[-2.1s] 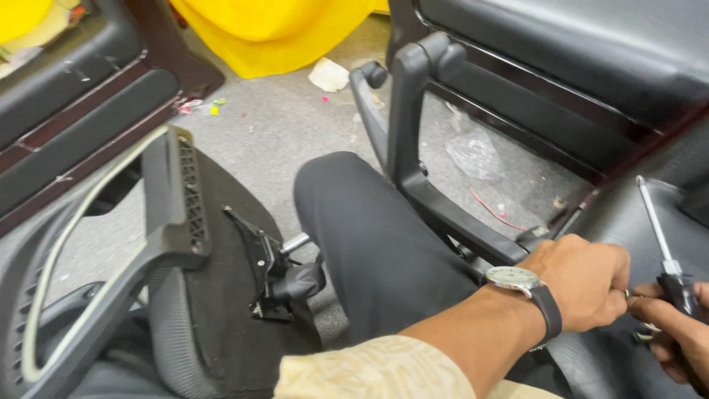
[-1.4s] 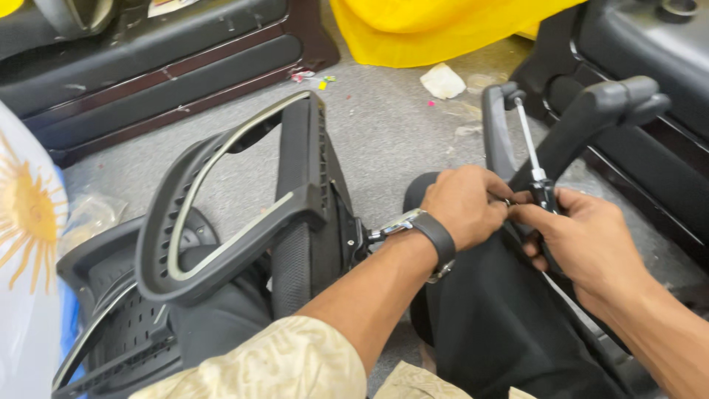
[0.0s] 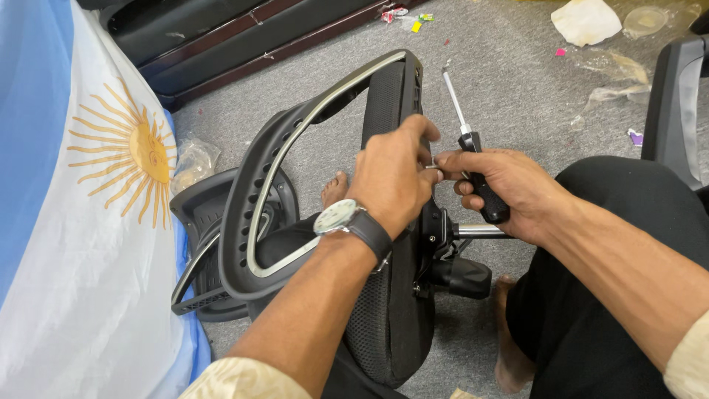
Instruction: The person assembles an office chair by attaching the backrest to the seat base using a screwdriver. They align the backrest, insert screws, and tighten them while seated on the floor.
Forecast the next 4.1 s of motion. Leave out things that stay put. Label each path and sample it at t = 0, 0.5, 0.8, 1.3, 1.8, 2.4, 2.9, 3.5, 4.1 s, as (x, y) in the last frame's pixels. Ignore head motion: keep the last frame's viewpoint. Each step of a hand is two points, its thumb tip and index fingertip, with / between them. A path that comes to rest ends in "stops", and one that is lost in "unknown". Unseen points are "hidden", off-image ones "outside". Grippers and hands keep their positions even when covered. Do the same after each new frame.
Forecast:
black-handled screwdriver: (470, 142) (468, 129) (486, 126) (467, 130) (428, 153) (423, 149) (416, 153) (419, 158) (421, 156)
black office chair seat with armrest: (397, 227) (397, 225) (391, 225) (388, 227) (389, 225) (385, 221) stops
small metal screw: (432, 166) (430, 142) (446, 133) (431, 144) hidden hidden hidden hidden hidden
left hand: (433, 172)/(431, 136) (418, 162)/(346, 138) (417, 181)/(354, 148) (412, 183)/(344, 140) (415, 178)/(352, 145) (412, 172)/(351, 144) (410, 169)/(349, 145) (413, 174)/(346, 142) (413, 172)/(341, 140)
right hand: (448, 159)/(439, 167) (441, 144)/(438, 146) (459, 134)/(454, 140) (443, 143)/(439, 150) (418, 162)/(413, 173) (413, 155)/(410, 168) (406, 163)/(408, 179) (411, 174)/(408, 180) (408, 170)/(409, 177)

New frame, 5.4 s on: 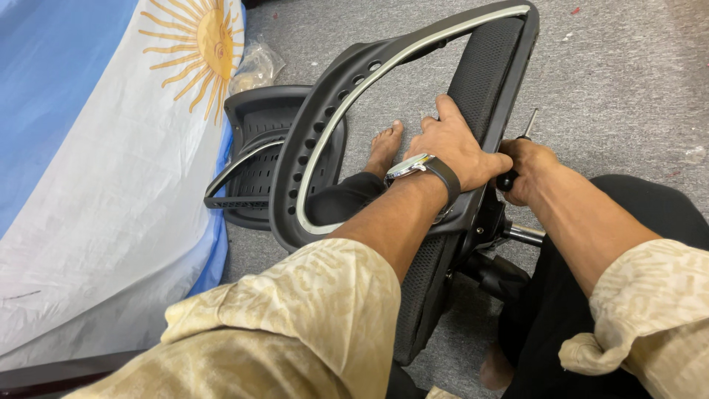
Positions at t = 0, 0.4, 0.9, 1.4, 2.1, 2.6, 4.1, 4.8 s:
black-handled screwdriver: (521, 146) (523, 139) (522, 144) (519, 136) (530, 130) (550, 119) (539, 121) (550, 113)
black office chair seat with armrest: (460, 199) (462, 199) (469, 200) (460, 205) (459, 213) (470, 219) stops
right hand: (504, 144)/(499, 153) (508, 147)/(497, 153) (502, 152)/(498, 150) (508, 145)/(498, 142) (505, 132)/(498, 139) (513, 125)/(506, 128) (500, 115)/(495, 131) (561, 110)/(527, 123)

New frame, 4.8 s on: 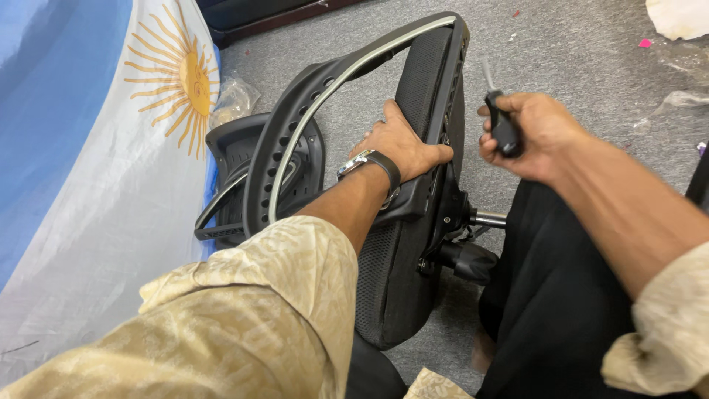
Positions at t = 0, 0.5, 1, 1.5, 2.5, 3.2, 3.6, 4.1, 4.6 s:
black-handled screwdriver: (495, 103) (554, 109) (587, 116) (587, 120) (551, 131) (545, 125) (541, 122) (543, 139) (546, 142)
black office chair seat with armrest: (412, 194) (416, 192) (424, 164) (424, 164) (424, 184) (430, 180) (437, 172) (433, 164) (426, 167)
left hand: (449, 160)/(389, 105) (454, 157)/(387, 104) (499, 177)/(512, 148) (502, 167)/(490, 159) (459, 140)/(391, 101) (458, 156)/(398, 108) (459, 150)/(396, 99) (461, 158)/(392, 100) (462, 158)/(397, 102)
right hand: (503, 99)/(478, 114) (571, 111)/(566, 130) (605, 119)/(600, 138) (609, 119)/(596, 132) (574, 133)/(566, 137) (560, 134)/(559, 120) (559, 142)/(566, 125) (557, 161)/(567, 128) (557, 150)/(565, 146)

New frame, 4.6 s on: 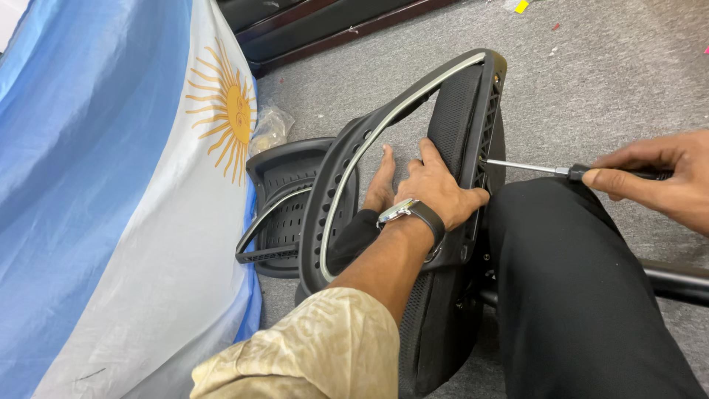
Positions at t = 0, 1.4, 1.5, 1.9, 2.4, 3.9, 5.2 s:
left hand: (487, 198)/(417, 138) (476, 201)/(420, 143) stops
right hand: (591, 182)/(600, 177) (583, 175)/(594, 187) (594, 187)/(600, 176) (591, 175)/(615, 189) (578, 196)/(590, 178) (591, 200)/(589, 175) (592, 181)/(600, 184)

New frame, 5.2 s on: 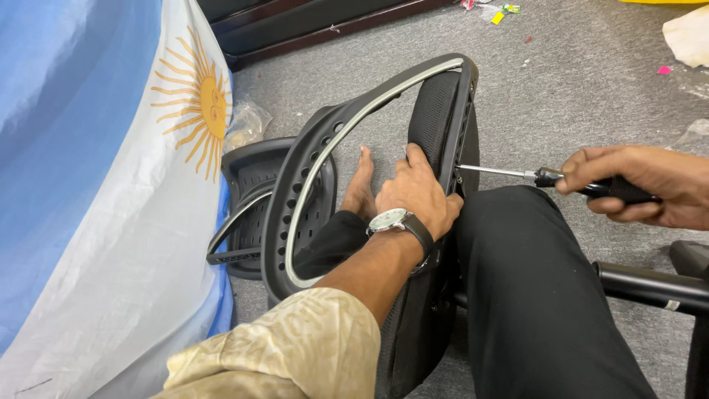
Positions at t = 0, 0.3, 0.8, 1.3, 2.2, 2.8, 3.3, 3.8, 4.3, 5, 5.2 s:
black-handled screwdriver: (548, 178) (545, 181) (539, 179) (549, 182) (549, 190) (552, 188) (545, 196) (546, 190) (546, 197) (548, 189) (546, 187)
small metal screw: (458, 166) (457, 167) (453, 167) (459, 174) (460, 177) (462, 181) (456, 178) stops
right hand: (568, 184)/(575, 187) (559, 192)/(566, 183) (559, 179)/(556, 184) (568, 201)/(570, 184) (564, 209)/(563, 196) (585, 205)/(583, 189) (559, 186)/(580, 208) (557, 206)/(556, 195) (560, 186)/(568, 219) (570, 180)/(572, 205) (563, 197)/(562, 199)

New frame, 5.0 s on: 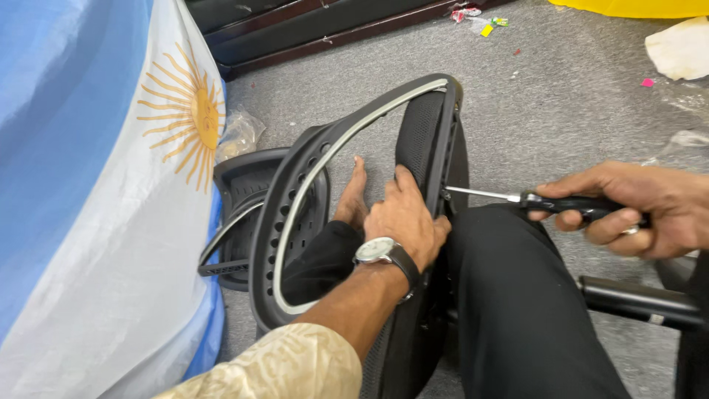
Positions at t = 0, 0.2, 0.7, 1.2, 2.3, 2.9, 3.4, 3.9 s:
small metal screw: (629, 231) hidden hidden hidden hidden (609, 237) (603, 238) (597, 238)
left hand: (444, 224)/(394, 167) (446, 222)/(394, 164) (444, 224)/(403, 180) stops
right hand: (559, 192)/(561, 218) (552, 210)/(552, 212) (546, 208)/(554, 218) (552, 221)/(558, 210) (525, 208)/(537, 202) (539, 194)/(543, 216) (526, 213)/(535, 191) (551, 212)/(553, 213)

